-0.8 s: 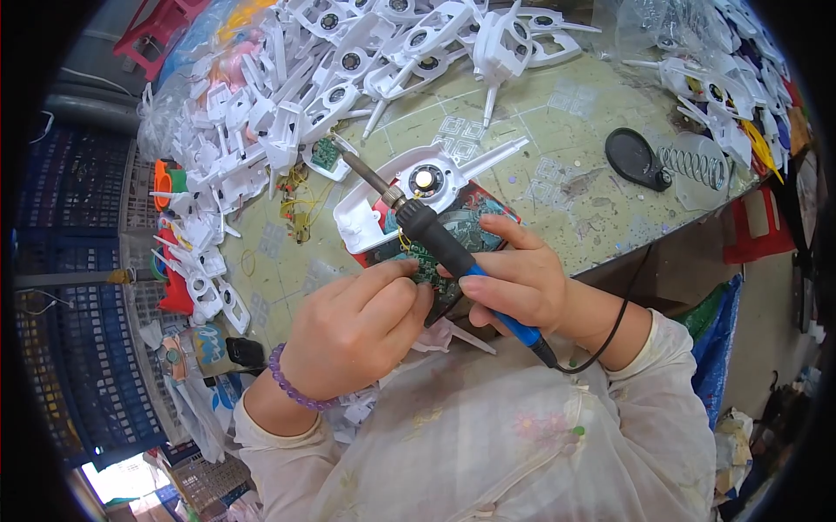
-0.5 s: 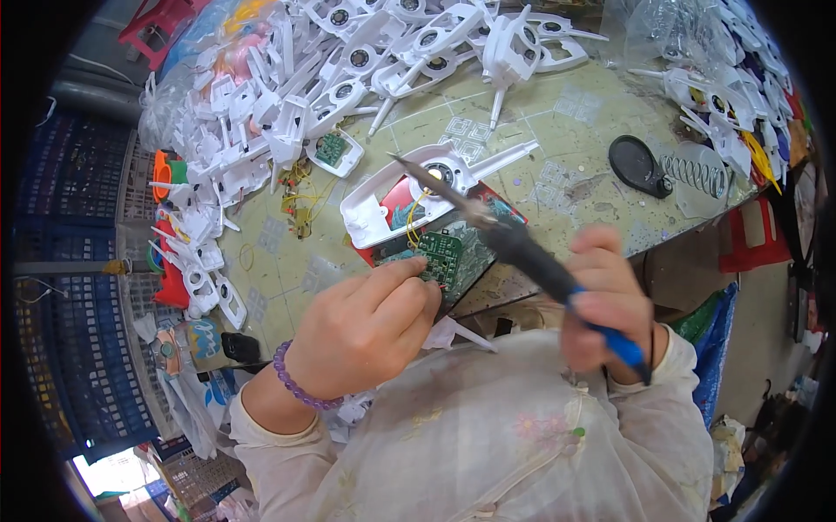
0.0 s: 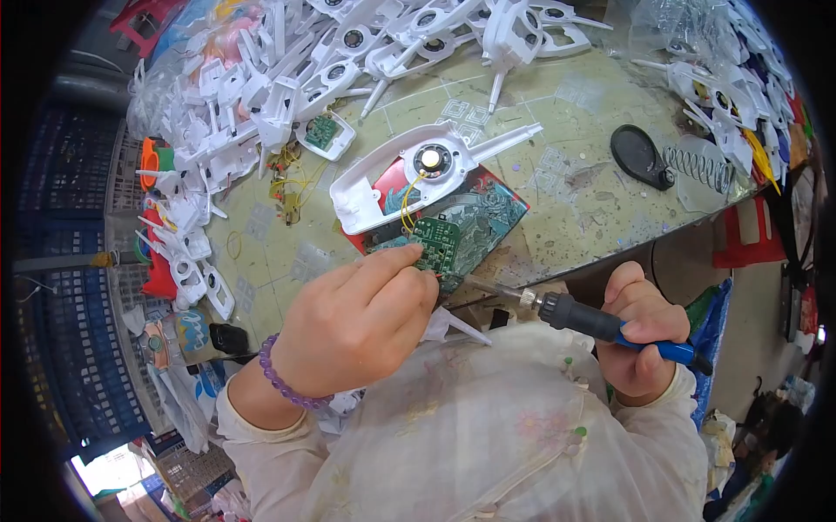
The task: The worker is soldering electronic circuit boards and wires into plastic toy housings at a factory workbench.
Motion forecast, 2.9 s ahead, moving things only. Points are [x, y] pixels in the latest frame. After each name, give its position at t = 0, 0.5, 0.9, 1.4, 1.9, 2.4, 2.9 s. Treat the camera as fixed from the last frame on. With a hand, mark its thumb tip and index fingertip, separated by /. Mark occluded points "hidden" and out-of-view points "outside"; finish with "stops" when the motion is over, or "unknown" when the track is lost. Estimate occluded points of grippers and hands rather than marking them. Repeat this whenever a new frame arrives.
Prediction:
blue and black soldering iron: [579, 317] [571, 318] [560, 342] [550, 354] stops
right hand: [649, 364]/[630, 329] [639, 364]/[622, 331] [601, 385]/[600, 369] [588, 405]/[582, 393] stops

